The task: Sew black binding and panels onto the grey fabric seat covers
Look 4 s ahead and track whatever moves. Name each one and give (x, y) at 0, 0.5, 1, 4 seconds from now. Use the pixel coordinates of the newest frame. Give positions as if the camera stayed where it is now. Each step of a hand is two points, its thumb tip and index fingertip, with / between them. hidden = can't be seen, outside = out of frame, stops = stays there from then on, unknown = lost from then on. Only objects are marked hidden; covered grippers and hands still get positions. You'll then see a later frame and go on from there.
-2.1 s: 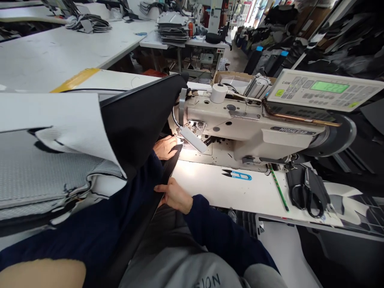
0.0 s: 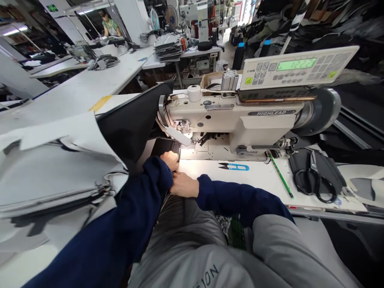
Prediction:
grey and black fabric seat cover: (87, 158) (98, 163) (100, 162) (125, 145)
left hand: (175, 162)/(174, 160) (179, 158)/(179, 158) (179, 154)/(179, 154) (176, 179)/(183, 167)
right hand: (171, 187)/(174, 189) (175, 186)/(177, 187) (173, 185)/(177, 188) (166, 212)/(177, 183)

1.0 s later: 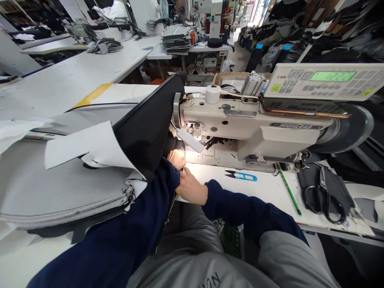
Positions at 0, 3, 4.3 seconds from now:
grey and black fabric seat cover: (96, 160) (126, 144) (122, 144)
left hand: (183, 156)/(182, 157) (182, 188)/(190, 175) (167, 194)/(178, 184)
right hand: (175, 191)/(179, 194) (166, 221)/(180, 189) (174, 218)/(177, 218)

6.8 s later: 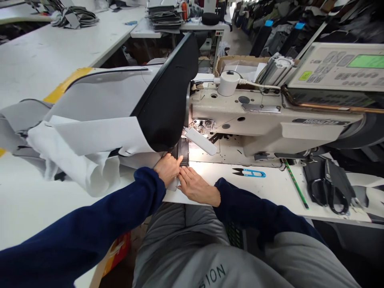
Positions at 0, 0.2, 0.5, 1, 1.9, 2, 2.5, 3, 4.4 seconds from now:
grey and black fabric seat cover: (114, 126) (113, 123) (111, 119) (111, 120) (114, 122) (114, 120) (108, 123) (110, 122) (112, 122)
left hand: (177, 166)/(181, 157) (178, 162)/(182, 153) (179, 156)/(182, 148) (170, 172)/(182, 163) (174, 164)/(182, 161) (173, 155)/(175, 157) (171, 153)/(177, 147) unknown
right hand: (177, 188)/(177, 174) (178, 183)/(178, 170) (179, 173)/(179, 163) (178, 171)/(178, 161) (181, 176)/(180, 162) (178, 177)/(180, 161) (178, 178)/(181, 163) (176, 177)/(180, 162) (175, 175)/(180, 162)

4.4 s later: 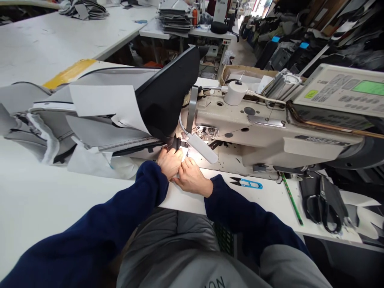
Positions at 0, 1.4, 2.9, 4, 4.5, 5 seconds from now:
grey and black fabric seat cover: (111, 118) (111, 118) (106, 115) (103, 114) (81, 132) (84, 140)
left hand: (180, 159)/(181, 157) (183, 157)/(183, 154) (176, 150)/(179, 150) (170, 145)/(172, 147) unknown
right hand: (171, 179)/(177, 167) (172, 176)/(177, 169) (165, 172)/(168, 160) (158, 158)/(160, 159) (176, 164)/(179, 172) (183, 173)/(173, 161)

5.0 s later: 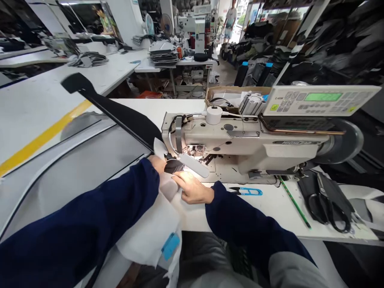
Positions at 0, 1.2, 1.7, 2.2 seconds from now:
grey and black fabric seat cover: (90, 172) (102, 182) (105, 181) (109, 184)
right hand: (182, 189)/(171, 179) (183, 186)/(179, 182) (183, 185)/(182, 183) (187, 182)/(186, 182)

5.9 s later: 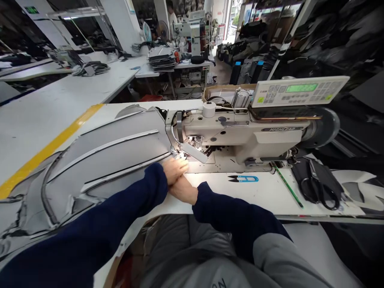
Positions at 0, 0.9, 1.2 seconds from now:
grey and black fabric seat cover: (99, 164) (106, 162) (107, 162)
right hand: (169, 182)/(167, 178) (180, 178)/(179, 173) (179, 179)/(178, 175)

